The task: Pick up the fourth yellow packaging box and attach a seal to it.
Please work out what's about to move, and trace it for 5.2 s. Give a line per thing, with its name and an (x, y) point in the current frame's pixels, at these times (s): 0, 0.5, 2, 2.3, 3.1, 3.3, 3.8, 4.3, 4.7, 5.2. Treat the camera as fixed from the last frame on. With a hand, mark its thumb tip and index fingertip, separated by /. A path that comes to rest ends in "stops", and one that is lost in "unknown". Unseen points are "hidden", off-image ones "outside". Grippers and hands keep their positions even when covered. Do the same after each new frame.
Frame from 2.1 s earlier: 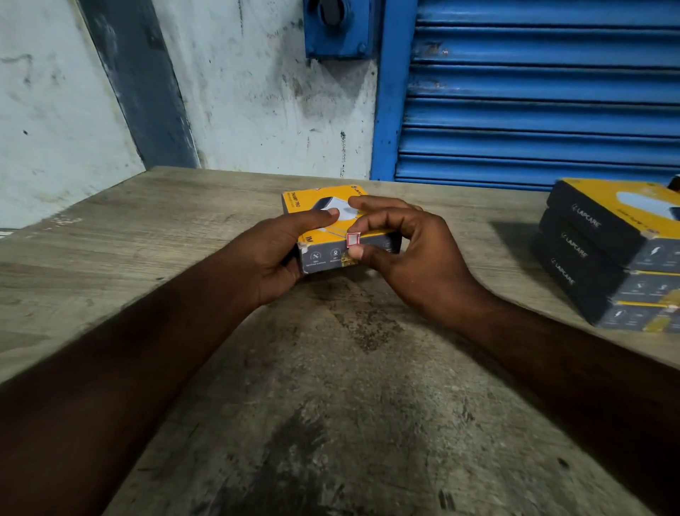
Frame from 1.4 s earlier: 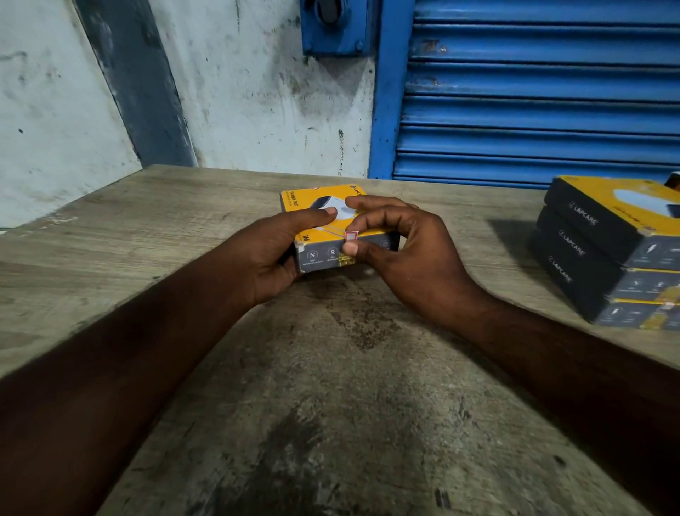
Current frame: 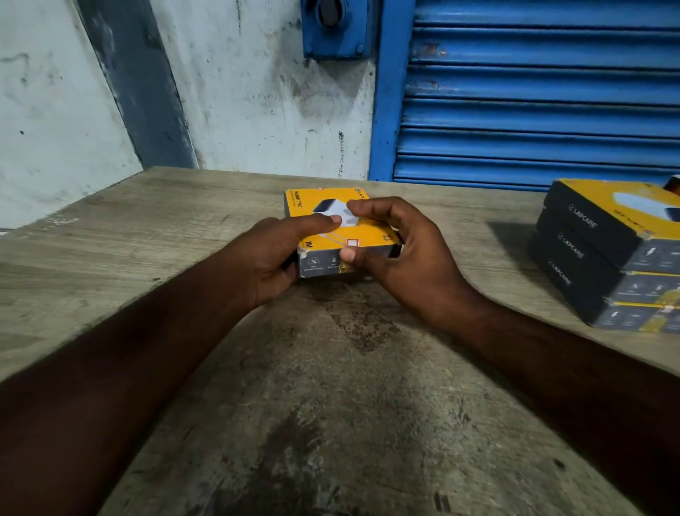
yellow Lapcare charger box: (338, 229) (335, 225) (358, 188) (360, 182) (360, 177) (364, 176) (354, 180) (352, 169) (367, 172) (362, 173)
small red-bordered white seal: (352, 243) (347, 238) (360, 219) (361, 219) (359, 219) (363, 219) (357, 225) (361, 227) (363, 232) (366, 237)
small red-bordered white seal: hidden hidden hidden hidden hidden (357, 116) (340, 122) (335, 99) (365, 96) (353, 100)
left hand: (340, 222)/(338, 219) (335, 218)/(336, 216) (370, 227)/(343, 171) (366, 223)/(344, 163) (367, 221)/(343, 153) (367, 225)/(341, 147) (328, 191)/(342, 183) (330, 190)/(325, 166) (345, 200)/(333, 163) (338, 197)/(333, 166)
right hand: (340, 253)/(353, 209) (357, 246)/(366, 203) (355, 231)/(382, 172) (365, 233)/(401, 167) (366, 230)/(399, 162) (363, 219)/(400, 156) (357, 229)/(393, 160) (355, 228)/(382, 171) (362, 253)/(360, 211) (368, 217)/(360, 196)

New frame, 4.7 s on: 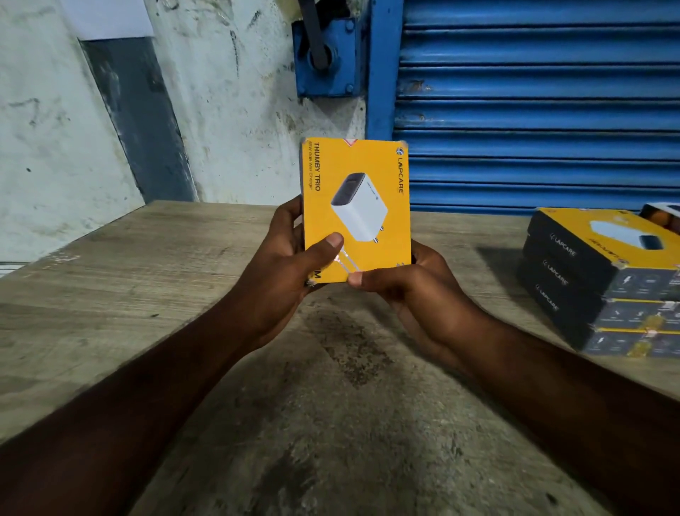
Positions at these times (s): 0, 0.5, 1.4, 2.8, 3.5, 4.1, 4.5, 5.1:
yellow Lapcare charger box: (356, 210) (351, 210) (345, 211) (347, 214) (340, 228) (340, 242) (341, 239) (332, 242)
small red-bordered white seal: (354, 265) (357, 270) (352, 269) hidden (341, 262) (339, 263) (343, 265) (341, 297)
small red-bordered white seal: (351, 141) (341, 145) (332, 152) (335, 153) (328, 178) hidden hidden (318, 181)
left hand: (335, 238)/(324, 200) (329, 233)/(324, 203) (357, 260)/(322, 200) (328, 263)/(311, 192) (317, 248)/(320, 219) (318, 253)/(330, 242) (319, 251)/(328, 241) (323, 233)/(321, 217)
right hand: (353, 286)/(351, 245) (358, 252)/(351, 231) (369, 242)/(354, 234) (352, 264)/(351, 236) (348, 259)/(358, 229) (347, 267)/(358, 216) (344, 274)/(364, 212) (346, 265)/(376, 223)

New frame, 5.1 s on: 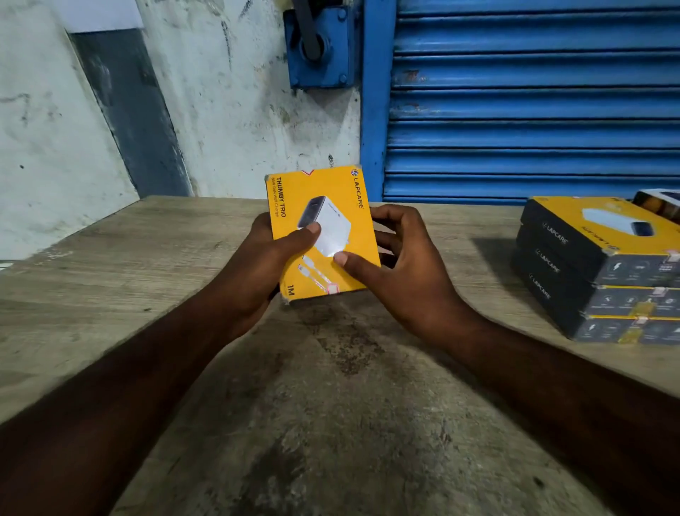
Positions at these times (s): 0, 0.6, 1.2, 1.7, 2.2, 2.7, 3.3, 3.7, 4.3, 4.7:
yellow Lapcare charger box: (323, 233) (334, 241) (343, 243) (338, 229) (333, 216) (324, 214) (321, 207) (325, 213) (334, 219) (337, 221)
small red-bordered white seal: (333, 288) (333, 307) (328, 298) hidden hidden hidden hidden hidden hidden hidden
small red-bordered white seal: (308, 172) (328, 174) (348, 204) (347, 210) (344, 212) (334, 198) (332, 198) (337, 202) (347, 205) (351, 208)
left hand: (314, 224)/(312, 209) (315, 208)/(311, 197) (338, 232)/(321, 194) (336, 237)/(313, 194) (341, 230)/(307, 189) (328, 226)/(295, 188) (328, 222)/(291, 186) (333, 223)/(298, 187) (340, 234)/(305, 195) (344, 235)/(308, 195)
right hand: (337, 256)/(367, 213) (365, 221)/(389, 199) (366, 211)/(386, 176) (353, 222)/(357, 193) (340, 226)/(348, 201) (342, 226)/(354, 188) (335, 226)/(341, 194) (344, 219)/(346, 195) (348, 210)/(353, 201) (360, 201)/(355, 204)

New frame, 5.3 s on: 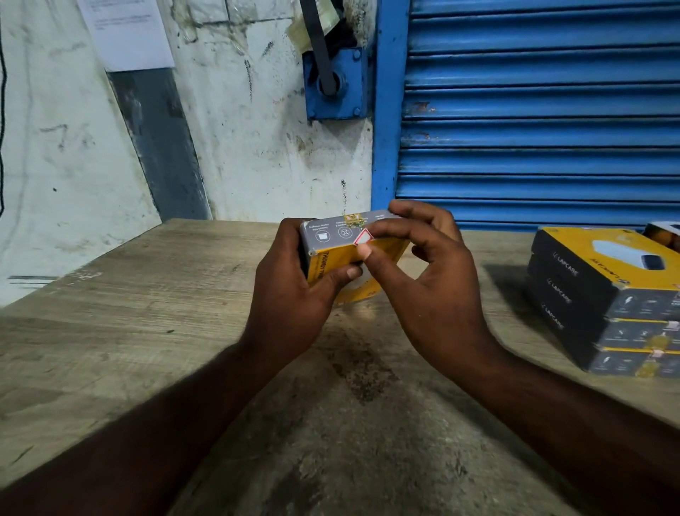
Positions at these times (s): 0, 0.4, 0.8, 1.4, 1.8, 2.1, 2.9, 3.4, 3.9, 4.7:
yellow Lapcare charger box: (352, 257) (357, 278) (354, 280) stops
small red-bordered white seal: (363, 237) (368, 232) (384, 220) (367, 237) (370, 234) (374, 228) (371, 232) (371, 231) (372, 229) (371, 225)
left hand: (359, 264)/(327, 226) (352, 254)/(337, 220) (349, 244)/(334, 220) (337, 243)/(334, 215) stops
right hand: (363, 244)/(367, 228) (383, 228)/(376, 221) (395, 214)/(386, 216) (365, 240)/(368, 231) (368, 238)/(373, 228) (367, 242)/(376, 225) (363, 244)/(373, 231) (369, 233)/(373, 228) (368, 237)/(374, 228) (361, 235)/(383, 198)

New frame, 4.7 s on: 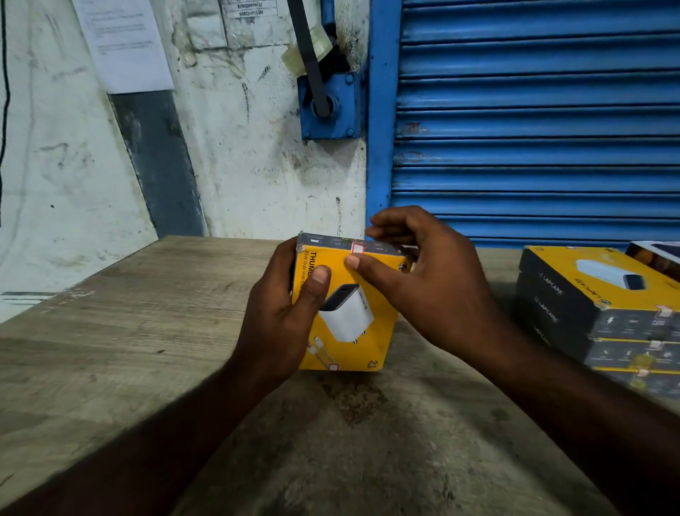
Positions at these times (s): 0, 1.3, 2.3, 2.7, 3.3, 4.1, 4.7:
yellow Lapcare charger box: (346, 304) (347, 320) stops
small red-bordered white seal: (334, 367) (343, 385) (346, 386) (345, 387) (346, 389) (348, 392) (346, 395)
small red-bordered white seal: (358, 247) (346, 261) stops
left hand: (324, 264)/(325, 248) (340, 269)/(307, 221) (317, 269)/(310, 223) (340, 270)/(311, 226) (332, 265)/(312, 227) (323, 275)/(315, 238) (342, 267)/(318, 236)
right hand: (349, 257)/(370, 220) (370, 267)/(355, 238) (352, 263)/(357, 237) (366, 262)/(357, 247) (355, 263)/(357, 252) (351, 265)/(362, 255) (362, 265)/(363, 255)

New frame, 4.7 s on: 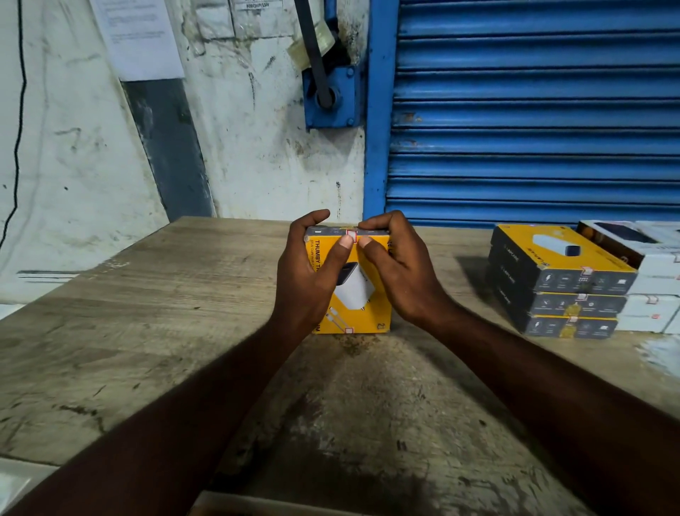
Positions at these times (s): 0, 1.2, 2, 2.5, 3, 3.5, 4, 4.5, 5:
yellow Lapcare charger box: (351, 281) (352, 283) (353, 282) (371, 259) (365, 261) (354, 245) stops
small red-bordered white seal: (350, 331) (350, 331) (351, 330) (356, 313) (361, 298) hidden hidden hidden hidden
small red-bordered white seal: (352, 235) (353, 237) (357, 244) (369, 241) (367, 240) (363, 244) (359, 247) (356, 251) hidden
left hand: (347, 236)/(328, 213) (328, 247)/(325, 218) (333, 244)/(330, 218) (352, 235)/(345, 216) (341, 230)/(338, 225) (350, 245)/(330, 223) (326, 237)/(326, 217) (343, 234)/(332, 222) (330, 239)/(333, 230)
right hand: (362, 235)/(363, 228) (355, 230)/(363, 226) (361, 226)/(380, 234) (378, 230)/(392, 216) (377, 223)/(379, 226) (369, 237)/(370, 237) (353, 248)/(372, 234) (372, 230)/(371, 235) (355, 244)/(374, 233)

